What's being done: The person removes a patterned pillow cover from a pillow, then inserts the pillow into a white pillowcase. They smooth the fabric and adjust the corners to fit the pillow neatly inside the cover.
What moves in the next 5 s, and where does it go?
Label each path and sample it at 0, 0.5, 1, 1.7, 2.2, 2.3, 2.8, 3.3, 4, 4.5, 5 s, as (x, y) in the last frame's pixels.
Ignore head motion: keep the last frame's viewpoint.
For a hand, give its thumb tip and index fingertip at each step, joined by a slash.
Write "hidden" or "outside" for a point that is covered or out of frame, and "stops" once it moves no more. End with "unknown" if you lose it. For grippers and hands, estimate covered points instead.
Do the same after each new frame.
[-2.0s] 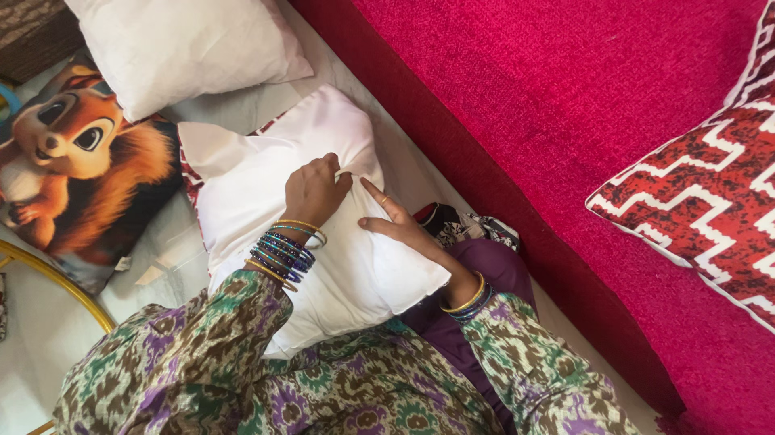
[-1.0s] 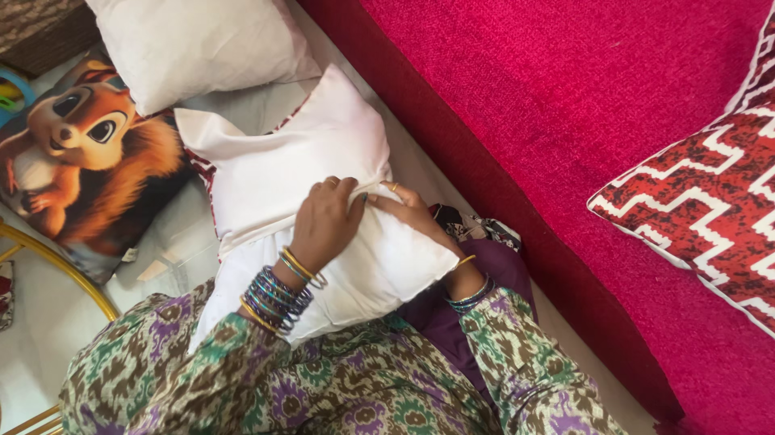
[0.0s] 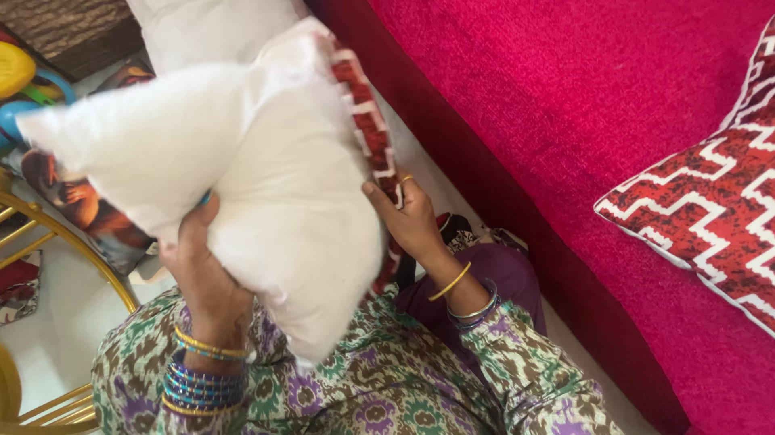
white pillow insert: (248, 181) (260, 279) (259, 278) (281, 260) (292, 259) (293, 261) (306, 276) (304, 282) (289, 296) (294, 306) (310, 316)
red patterned pillow cover with white back: (361, 115) (260, 160) (293, 184) (314, 174) (337, 178) (341, 181) (329, 190) (317, 192) (303, 200) (310, 203) (300, 224)
left hand: (208, 201)/(192, 168) (195, 310)/(209, 282) (326, 318)/(307, 283) (410, 280)/(387, 233) (410, 269)/(387, 217) (410, 272)/(389, 223) (231, 227)/(200, 206) (268, 264)/(247, 250) (243, 228)/(242, 216) (222, 225)/(220, 214) (215, 310)/(218, 293)
right hand: (371, 187)/(395, 160) (332, 172)/(312, 147) (363, 242)/(370, 200) (414, 199)/(413, 196) (408, 220)/(405, 223) (404, 232)/(408, 232) (405, 269)/(413, 249) (290, 239)/(288, 199) (274, 233)/(275, 224) (258, 280)/(273, 267) (276, 290)/(283, 288)

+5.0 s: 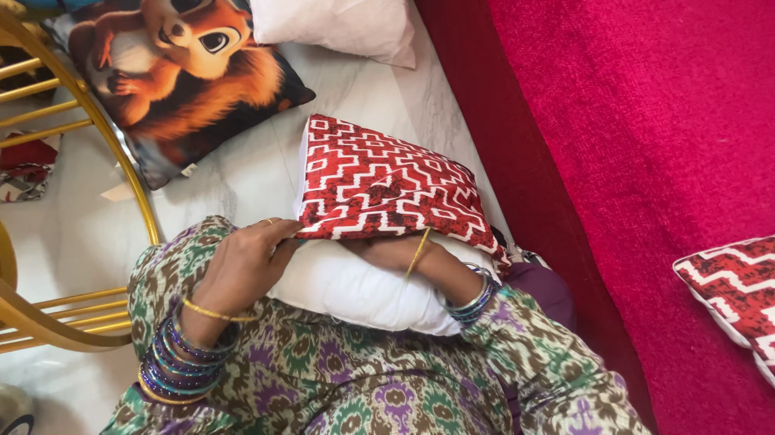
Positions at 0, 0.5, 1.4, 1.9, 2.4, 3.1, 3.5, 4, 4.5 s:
white pillow insert: (363, 278) (400, 265) (358, 256) (406, 267) (381, 194) (374, 212) (349, 235) (352, 248) (362, 247)
red patterned pillow cover with white back: (387, 187) (397, 183) (410, 183) (426, 188) (416, 135) (390, 124) (377, 152) (375, 156) (387, 157)
left hand: (293, 242)/(300, 228) (391, 296)/(383, 216) (448, 279)/(449, 271) (430, 307)/(438, 228) (467, 197)/(495, 140) (281, 182)/(292, 169) (291, 234)/(220, 210) (412, 218)/(405, 209) (412, 202)/(412, 196)
right hand: (342, 242)/(340, 243) (497, 268)/(516, 231) (508, 284)/(507, 277) (491, 323)/(507, 275) (525, 190)/(530, 165) (456, 193)/(457, 175) (434, 214)/(433, 205) (436, 233)/(443, 225) (445, 228)/(453, 226)

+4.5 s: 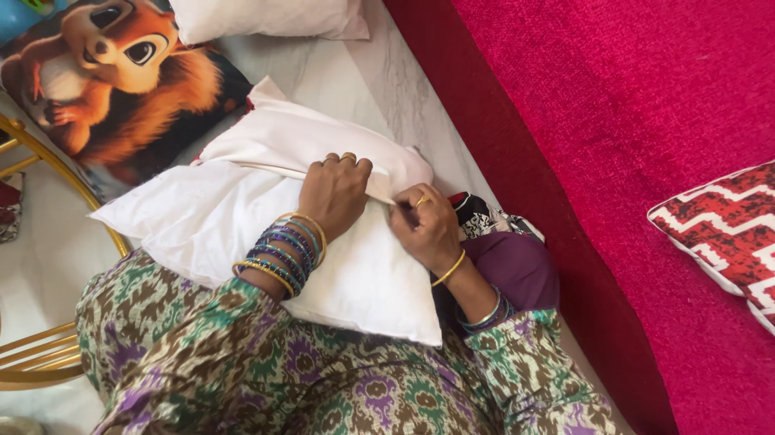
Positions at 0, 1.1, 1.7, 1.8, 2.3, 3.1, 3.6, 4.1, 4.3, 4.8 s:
white pillow insert: (309, 242) (380, 246) (385, 247) (386, 249) (386, 237) (411, 242) (393, 249) (394, 247) (391, 255) (379, 274)
red patterned pillow cover with white back: (317, 143) (374, 159) (351, 162) (345, 161) (330, 165) (324, 180) (331, 178) (340, 169) (349, 169) (352, 172)
left hand: (358, 185)/(357, 178) (326, 194)/(324, 170) (285, 206)/(275, 208) (292, 203)/(283, 205) (299, 203)/(297, 210) (299, 268)/(300, 256) (298, 253)/(298, 245) (363, 195)/(364, 185) (388, 194)/(389, 189) (438, 182)/(442, 175)
right hand: (392, 207)/(399, 204) (465, 202)/(470, 196) (460, 190)/(464, 179) (435, 195)/(437, 178) (282, 284)/(266, 262) (303, 288)/(315, 256) (471, 194)/(481, 168) (496, 189)/(475, 203) (472, 214)/(465, 209) (428, 267)/(449, 202)

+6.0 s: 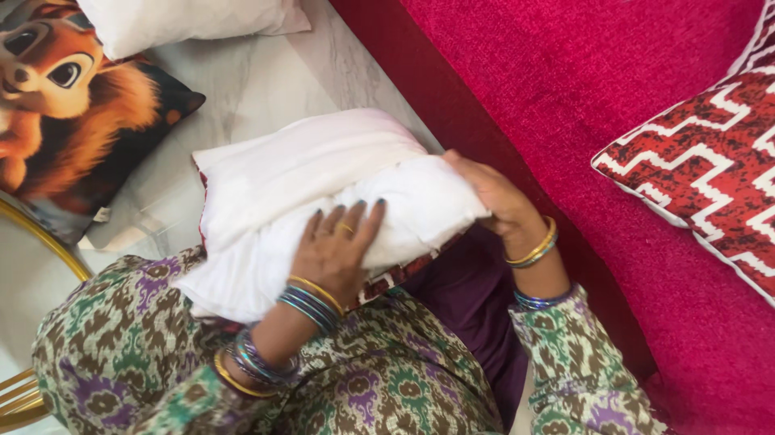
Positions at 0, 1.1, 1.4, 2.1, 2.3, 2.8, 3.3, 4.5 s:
white pillow insert: (345, 230) (321, 204) (322, 216) (286, 266) (288, 266) (285, 259) (306, 236) (280, 205)
red patterned pillow cover with white back: (303, 169) (274, 160) (280, 163) (311, 190) (308, 195) (310, 192) (316, 184) (284, 177)
left hand: (370, 263)/(377, 200) (334, 236)/(341, 165) (351, 254)/(349, 189) (398, 272)/(406, 244) (410, 272)/(410, 243) (422, 248)/(423, 205) (350, 306)/(335, 236) (232, 273)/(160, 250)
right hand: (453, 158)/(429, 163) (363, 231)/(354, 194) (425, 224)/(415, 201) (441, 284)/(454, 281) (427, 289)/(446, 281) (420, 268)/(425, 251) (430, 236)/(440, 219) (291, 237)/(262, 198)

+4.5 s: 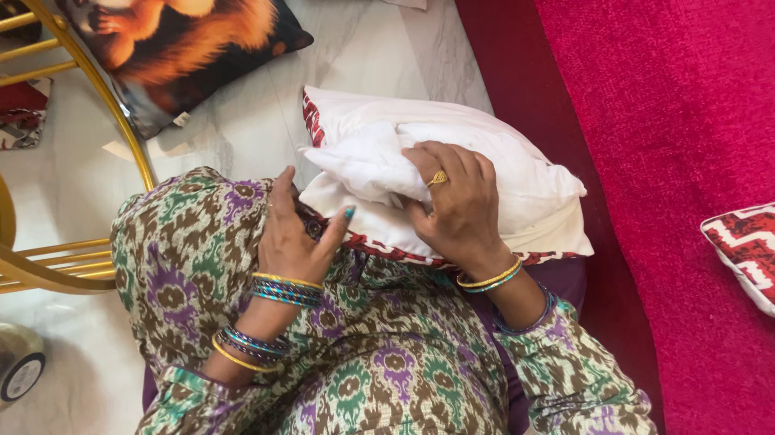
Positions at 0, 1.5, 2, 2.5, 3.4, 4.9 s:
white pillow insert: (418, 163) (427, 176) (425, 178) (432, 189) (432, 212) (463, 208)
red patterned pillow cover with white back: (430, 139) (442, 142) (446, 143) (425, 151) (421, 171) (441, 168)
left hand: (340, 212)/(289, 167) (418, 247)/(395, 227) (379, 263)/(369, 229) (377, 267)/(354, 255) (392, 245)/(363, 230) (469, 267)/(469, 258)
right hand: (410, 198)/(410, 151) (400, 193)/(408, 148) (397, 185)/(373, 136) (389, 238)/(366, 212) (504, 254)/(519, 246) (567, 254)/(567, 234)

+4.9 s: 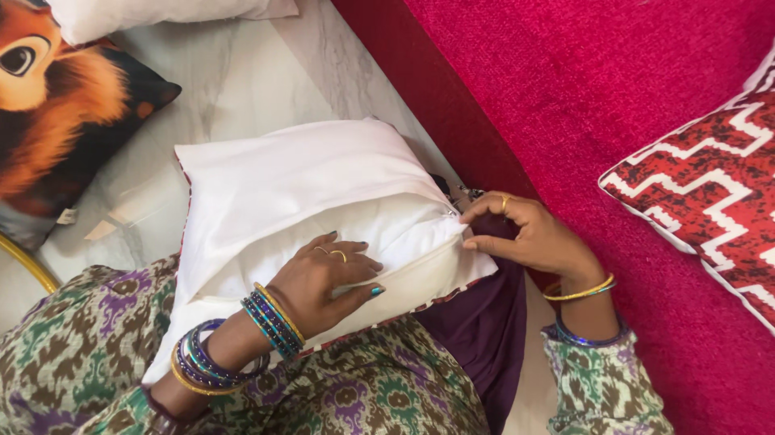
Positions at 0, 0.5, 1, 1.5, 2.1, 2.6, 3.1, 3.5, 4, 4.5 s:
white pillow insert: (357, 230) (359, 226) (367, 224) (325, 240) (345, 242) (352, 248) (364, 251) (356, 263) (341, 309) (326, 282)
red patterned pillow cover with white back: (315, 199) (324, 197) (326, 200) (322, 202) (325, 205) (342, 212) (346, 224) (326, 227) (318, 247) (313, 244)
left hand: (372, 294)/(374, 281) (370, 269)/(359, 266) (372, 261)/(357, 262) (455, 274)/(440, 226) (455, 279)/(443, 248) (439, 247)/(422, 264) (292, 226)/(284, 191) (296, 258)/(278, 218) (218, 332)/(231, 296) (169, 325)/(142, 306)
right hand: (468, 245)/(464, 224) (414, 283)/(449, 268) (445, 245)/(453, 229) (457, 257)/(454, 228) (463, 253)/(467, 250) (452, 238)/(457, 236) (493, 189)/(493, 178) (445, 216)/(434, 200) (429, 276)/(425, 264) (440, 348)/(432, 260)

